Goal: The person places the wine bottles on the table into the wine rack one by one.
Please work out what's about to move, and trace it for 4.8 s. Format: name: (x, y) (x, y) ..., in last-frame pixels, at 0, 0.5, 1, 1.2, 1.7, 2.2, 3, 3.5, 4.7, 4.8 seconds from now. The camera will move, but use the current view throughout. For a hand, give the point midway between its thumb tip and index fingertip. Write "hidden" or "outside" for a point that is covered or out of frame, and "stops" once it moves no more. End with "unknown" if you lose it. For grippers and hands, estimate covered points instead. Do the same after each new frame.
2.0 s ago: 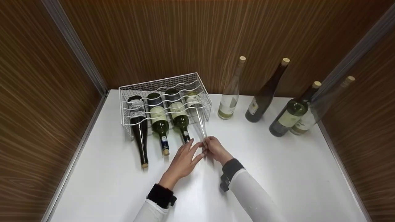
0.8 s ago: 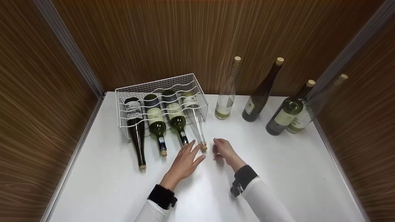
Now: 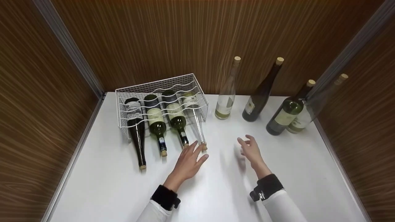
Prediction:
green wine bottle with cream and grey label: (288, 112) (288, 112) (288, 112) (288, 112) (289, 112) (287, 113) (282, 116) (273, 116) (249, 131) (247, 133)
left hand: (209, 148) (215, 149) (219, 147) (220, 148) (221, 147) (219, 145) (216, 134) (207, 124) (203, 120) (203, 120)
right hand: (246, 135) (271, 131) (292, 120) (296, 114) (297, 104) (295, 107) (287, 112) (275, 112) (247, 128) (244, 130)

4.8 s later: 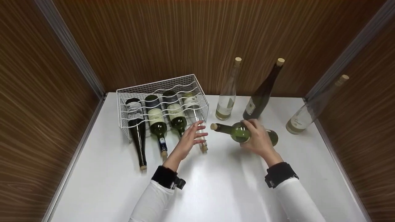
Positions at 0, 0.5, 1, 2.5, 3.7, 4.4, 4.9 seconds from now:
green wine bottle with cream and grey label: (248, 133) (239, 139) (234, 141) (213, 132) (160, 111) (142, 110) (133, 111)
left hand: (203, 121) (212, 129) (220, 149) (201, 152) (159, 135) (148, 134) (143, 133)
right hand: (245, 130) (232, 138) (227, 141) (230, 135) (215, 140) (198, 141) unknown

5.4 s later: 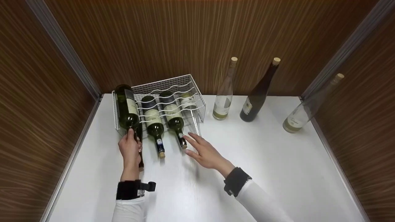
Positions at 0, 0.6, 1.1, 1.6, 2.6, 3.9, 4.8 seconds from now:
left hand: (138, 131) (136, 132) (134, 134) (136, 133) (135, 132) (154, 129) (187, 136)

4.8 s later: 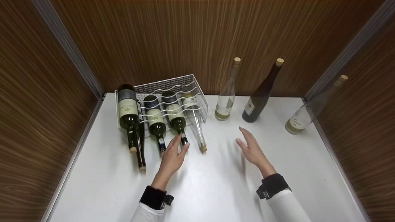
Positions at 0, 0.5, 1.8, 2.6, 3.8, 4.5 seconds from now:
clear wine bottle with white and olive label: (310, 111) (310, 111) (310, 111) (308, 111) (304, 117) (300, 120)
left hand: (189, 136) (197, 137) (210, 138) stops
right hand: (241, 131) (267, 125) (323, 103) (325, 93) (317, 97) (301, 107)

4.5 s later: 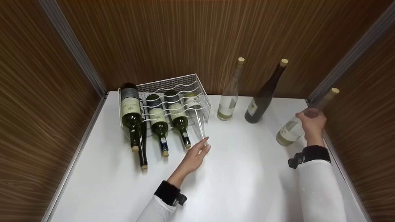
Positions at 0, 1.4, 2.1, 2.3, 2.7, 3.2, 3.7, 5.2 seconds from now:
clear wine bottle with white and olive label: (303, 121) (275, 127) (263, 135) (258, 137) (253, 139) (249, 139) (247, 140) (207, 115)
left hand: (212, 139) (214, 138) (218, 133) (221, 132) (227, 140) (230, 154) (226, 156) (193, 139)
right hand: (304, 109) (272, 122) (251, 134) (247, 138) (239, 143) (232, 144) (230, 145) (223, 138)

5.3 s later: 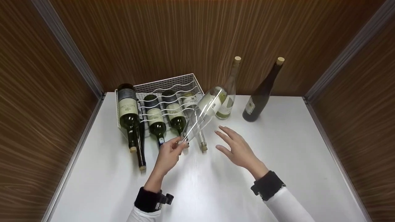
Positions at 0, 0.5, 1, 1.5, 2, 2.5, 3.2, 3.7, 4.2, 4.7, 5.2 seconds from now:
clear wine bottle with white and olive label: (204, 113) (189, 107) (175, 105) (161, 105) (153, 107) stops
left hand: (190, 138) (183, 136) (175, 135) (166, 134) (161, 132) (160, 131) (161, 131) (160, 131) (159, 131) (164, 130) (162, 130)

